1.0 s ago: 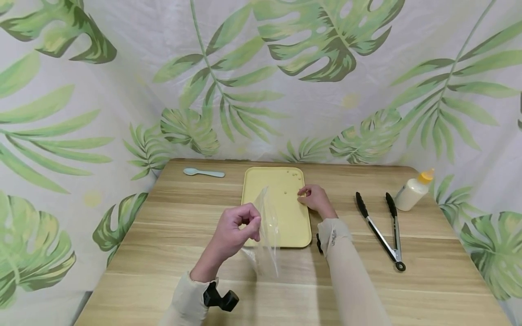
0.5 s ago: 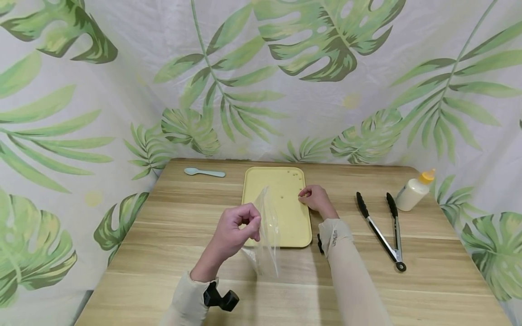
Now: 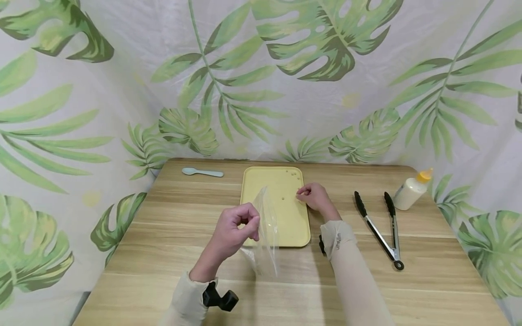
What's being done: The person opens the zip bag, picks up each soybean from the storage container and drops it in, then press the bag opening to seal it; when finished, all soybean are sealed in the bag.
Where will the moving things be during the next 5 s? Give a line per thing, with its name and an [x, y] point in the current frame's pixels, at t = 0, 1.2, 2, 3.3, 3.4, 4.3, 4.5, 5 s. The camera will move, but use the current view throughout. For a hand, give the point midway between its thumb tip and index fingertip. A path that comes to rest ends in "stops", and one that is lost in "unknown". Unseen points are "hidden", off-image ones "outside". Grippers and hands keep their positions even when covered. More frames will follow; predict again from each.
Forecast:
soybean: [296, 195] [285, 190] [272, 211] hidden hidden hidden hidden hidden
right hand: [288, 195] [277, 191] [264, 210] [275, 195] [278, 189] [273, 197] stops

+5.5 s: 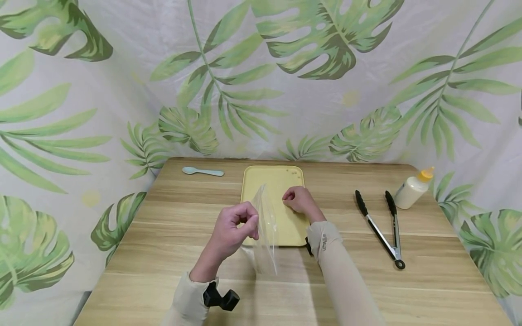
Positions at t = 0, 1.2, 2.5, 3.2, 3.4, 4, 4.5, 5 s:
soybean: [283, 199] [278, 189] [262, 219] hidden hidden hidden hidden hidden
right hand: [275, 200] [270, 191] [253, 219] [269, 197] [282, 178] [293, 182] [290, 189] [290, 190]

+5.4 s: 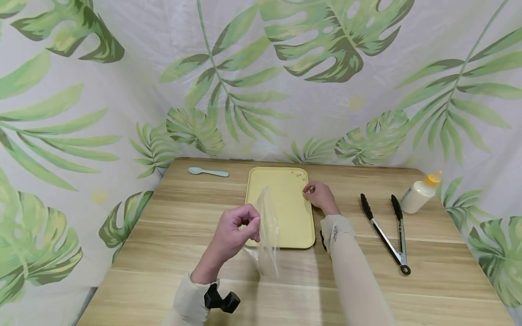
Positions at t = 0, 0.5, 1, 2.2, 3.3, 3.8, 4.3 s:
soybean: [303, 193] [302, 194] [301, 196] [283, 189] [280, 197] [278, 205] [272, 216]
right hand: [294, 192] [293, 194] [293, 195] [275, 189] [272, 198] [270, 206] [264, 217]

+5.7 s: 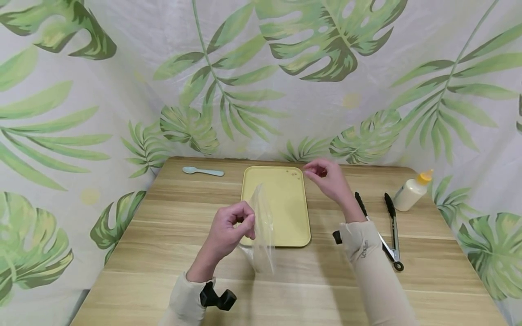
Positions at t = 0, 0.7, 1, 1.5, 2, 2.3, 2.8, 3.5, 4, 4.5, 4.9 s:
clear zip bag: [262, 232] [230, 214] [224, 210] [227, 210] [229, 213] [229, 215] [229, 215] [230, 215] [232, 215] [236, 216] [239, 217]
soybean: [299, 177] [299, 177] [299, 177] [299, 177] [298, 179] [298, 180] [297, 181] [297, 182] [295, 180] [291, 176] [286, 176]
left hand: [244, 220] [210, 205] [203, 203] [206, 203] [207, 205] [208, 206] [209, 206] [209, 206] [211, 205] [216, 206] [220, 206]
right hand: [294, 171] [291, 177] [289, 179] [289, 180] [289, 181] [289, 182] [289, 182] [288, 183] [286, 181] [282, 178] [277, 176]

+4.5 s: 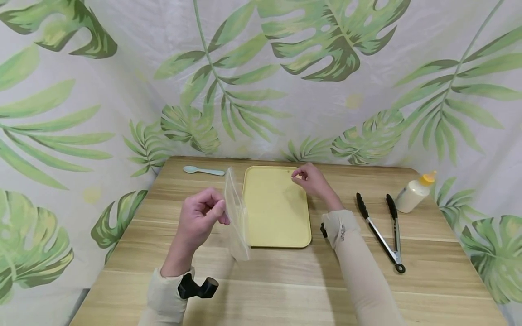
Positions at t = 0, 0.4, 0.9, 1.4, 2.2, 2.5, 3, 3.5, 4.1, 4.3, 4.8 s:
clear zip bag: [236, 216] [239, 218] [244, 221] [248, 222] [248, 226] [247, 225] stops
soybean: [292, 177] [287, 176] [281, 177] [271, 188] [248, 214] hidden hidden hidden hidden hidden hidden
left hand: [216, 206] [220, 207] [225, 209] [229, 209] [233, 210] [231, 208] [229, 209] stops
right hand: [283, 178] [278, 176] [273, 179] [263, 190] [240, 213] [242, 210] [252, 196] [280, 161] [288, 174] stops

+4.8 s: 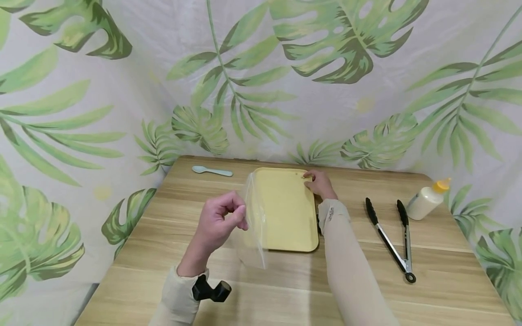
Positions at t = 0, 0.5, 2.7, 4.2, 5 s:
soybean: [304, 177] [303, 179] [295, 178] [260, 217] hidden
left hand: [235, 212] [236, 212] [241, 214] stops
right hand: [295, 179] [294, 179] [286, 179] [253, 217] [289, 173]

